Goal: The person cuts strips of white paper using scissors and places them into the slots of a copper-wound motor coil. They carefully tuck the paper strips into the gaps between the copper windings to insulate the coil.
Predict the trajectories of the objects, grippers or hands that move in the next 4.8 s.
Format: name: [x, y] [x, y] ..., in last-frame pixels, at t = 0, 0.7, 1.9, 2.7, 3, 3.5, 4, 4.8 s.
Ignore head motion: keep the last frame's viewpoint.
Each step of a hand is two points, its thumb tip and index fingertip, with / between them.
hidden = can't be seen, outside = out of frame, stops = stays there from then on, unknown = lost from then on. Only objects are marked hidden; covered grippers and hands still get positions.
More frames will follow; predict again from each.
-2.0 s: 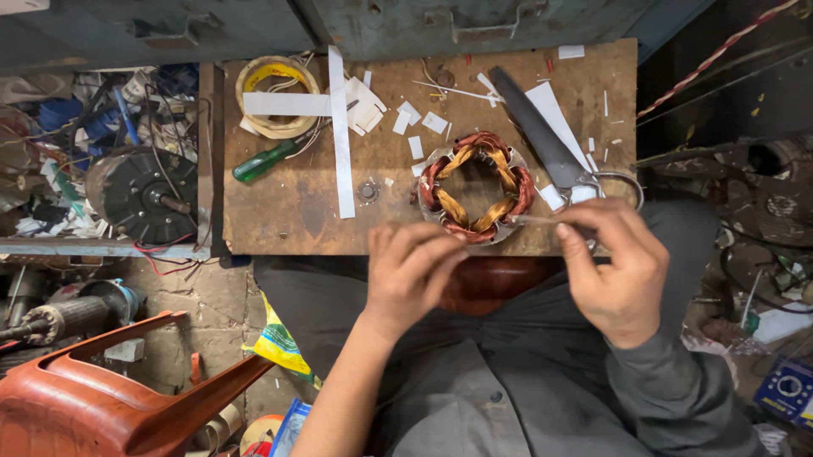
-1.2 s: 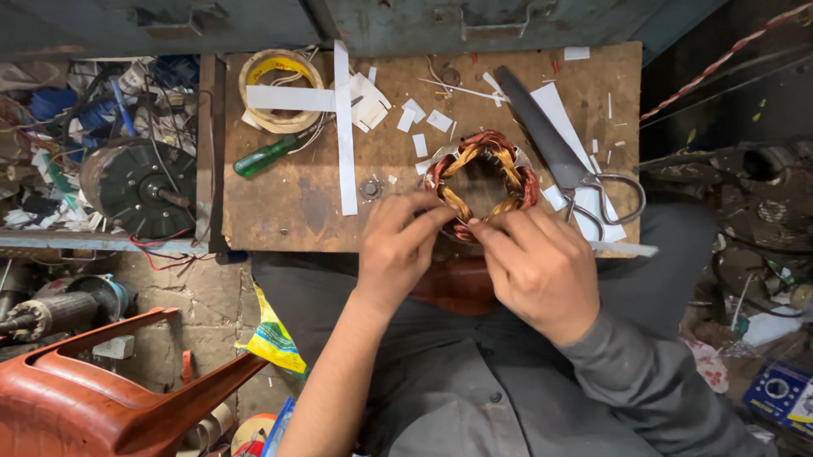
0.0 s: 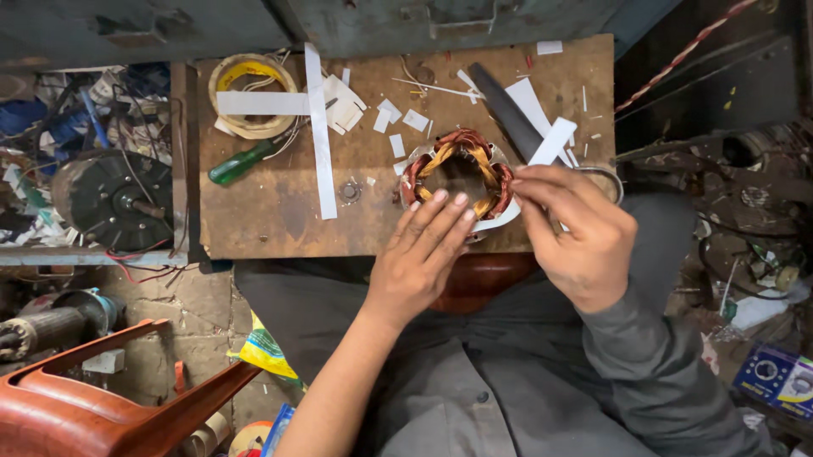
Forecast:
white paper strip: [523, 180] [501, 164] [498, 162] [492, 166] [489, 165] [483, 162] [471, 155] [450, 143]
left hand: [462, 242]/[470, 210] [462, 245]/[470, 211] [465, 247]/[485, 211] [481, 258]/[481, 217] [474, 232]/[470, 209] [471, 232]/[467, 216] [466, 239]/[450, 211] [457, 245]/[440, 215]
right hand: [519, 192]/[518, 179] [505, 164]/[520, 120] [496, 144]/[497, 127] [475, 135]/[476, 121] [463, 139]/[458, 132] [458, 194]/[462, 98] [456, 203]/[450, 116] [449, 167]/[452, 84]

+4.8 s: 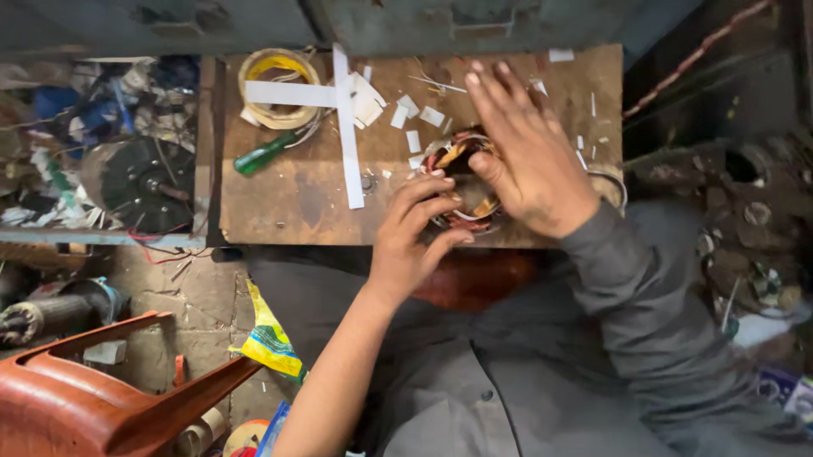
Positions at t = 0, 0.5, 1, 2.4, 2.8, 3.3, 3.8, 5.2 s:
large metal scissors: [565, 155] [565, 155] [565, 155] [554, 160] [556, 158] [560, 159] [608, 168] [508, 258]
white paper strip: [473, 136] hidden hidden [498, 155] [470, 136] [461, 133] stops
white paper strip: [348, 127] [348, 127] [348, 127] [348, 127] [348, 127] [355, 121] [341, 115] [462, 89]
left hand: [473, 235]/[458, 205] [437, 209]/[443, 195] [434, 203]/[444, 197] [434, 239]/[469, 195] [481, 235]/[483, 188] [369, 177]/[337, 159] [358, 169]/[335, 162] [487, 210]/[478, 150]
right hand: [471, 158]/[477, 81] [454, 173]/[462, 103] [446, 182]/[448, 103] [585, 228]/[596, 199] [584, 225]/[597, 194] [576, 223]/[585, 179] [620, 236]/[663, 168] [492, 324]/[489, 282]

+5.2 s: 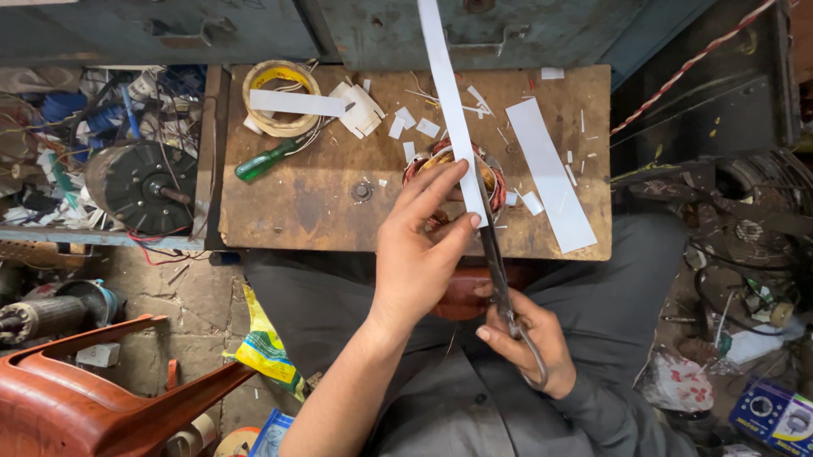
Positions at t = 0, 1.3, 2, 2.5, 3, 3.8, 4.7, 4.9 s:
large metal scissors: [495, 269] [510, 263] [528, 262] [544, 252] [544, 254] [567, 175] [541, 182] [541, 182]
white paper strip: [451, 108] [493, 149] [514, 197] [529, 229] [529, 231] [402, 232] [402, 210] [399, 204]
left hand: [474, 220]/[465, 163] [492, 188]/[490, 136] [513, 229]/[511, 177] [526, 262]/[526, 208] [527, 266]/[530, 213] [407, 244]/[400, 229] [406, 220]/[384, 196] [407, 210]/[383, 184]
right hand: [481, 335]/[478, 294] [484, 319]/[491, 306] [495, 314]/[497, 294] [509, 304]/[507, 262] [512, 307]/[509, 265] [565, 220]/[593, 187] [484, 257]/[472, 244] [480, 247]/[474, 237]

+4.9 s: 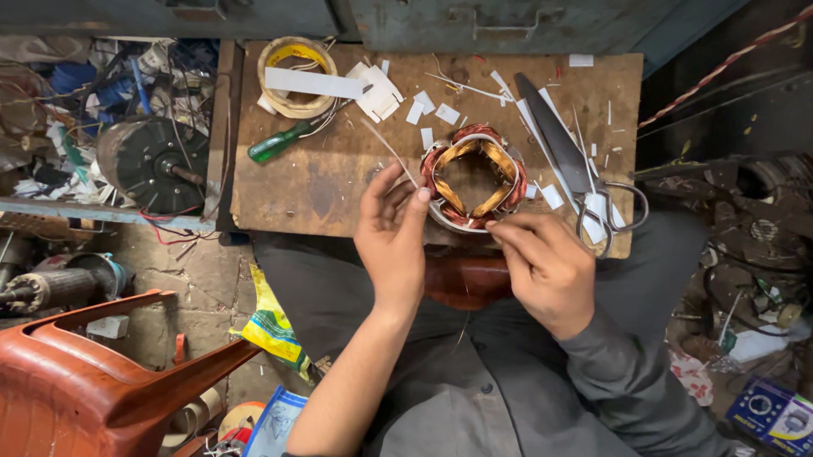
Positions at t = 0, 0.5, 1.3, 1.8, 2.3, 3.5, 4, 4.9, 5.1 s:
large metal scissors: [572, 170] [572, 170] [570, 177] [554, 285] [492, 240] [575, 157] stops
white paper strip: [417, 188] [501, 268] [340, 155] [380, 134] [458, 136] [473, 214] [473, 214] [472, 222] [473, 222]
left hand: [425, 194]/[399, 166] [472, 282]/[477, 263] [318, 156]/[316, 154] [347, 154]/[338, 155] [425, 148]/[412, 145] [437, 216]/[449, 201] [427, 212]/[451, 199] [440, 232]/[456, 213] [440, 231]/[456, 214]
right hand: [501, 236]/[495, 226] [535, 257]/[535, 242] [583, 231]/[607, 179] [575, 339]/[524, 289] [478, 302]/[471, 258] [511, 226]/[509, 213] [512, 222]/[502, 205] stops

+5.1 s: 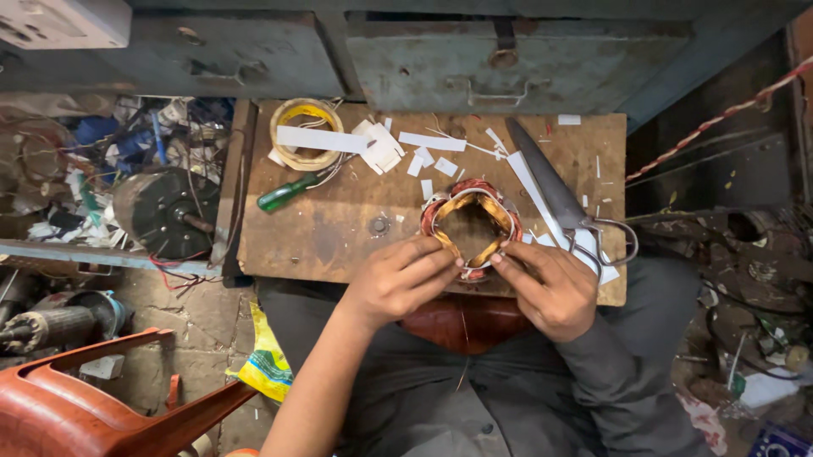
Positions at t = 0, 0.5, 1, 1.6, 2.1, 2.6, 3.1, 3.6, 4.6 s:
left hand: [441, 276]/[456, 261] [421, 260]/[432, 253] [432, 245]/[429, 229] [434, 237]/[431, 223] [430, 244]/[448, 226] [470, 277]/[468, 241] [474, 277]/[472, 242] [472, 276]/[469, 240] [458, 276]/[459, 237]
right hand: [512, 267]/[494, 253] [508, 267]/[492, 253] [507, 266]/[491, 252] [511, 263]/[498, 247] [480, 298]/[488, 251] [507, 267]/[485, 246] [517, 266]/[498, 251] [520, 280]/[535, 227] [474, 279]/[478, 237]

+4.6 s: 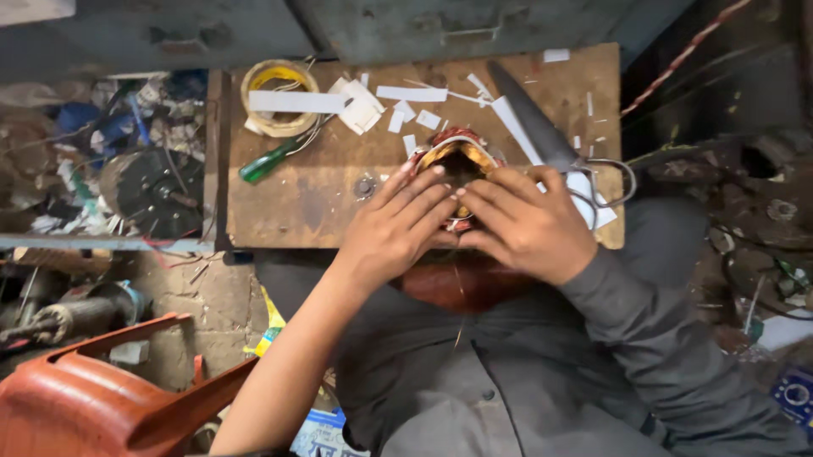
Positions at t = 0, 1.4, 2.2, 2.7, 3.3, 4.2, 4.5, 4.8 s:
left hand: [450, 238]/[448, 197] [450, 230]/[454, 196] [393, 206]/[371, 162] [382, 214]/[431, 174] [438, 230]/[455, 182] [426, 223]/[446, 180] [418, 216]/[443, 189] [424, 210]/[441, 183]
right hand: [468, 240]/[467, 194] [445, 212]/[458, 122] [418, 224]/[401, 145] [438, 262]/[444, 201] [488, 221]/[467, 179] [449, 220]/[458, 195] [444, 215]/[450, 199] [440, 215]/[445, 194]

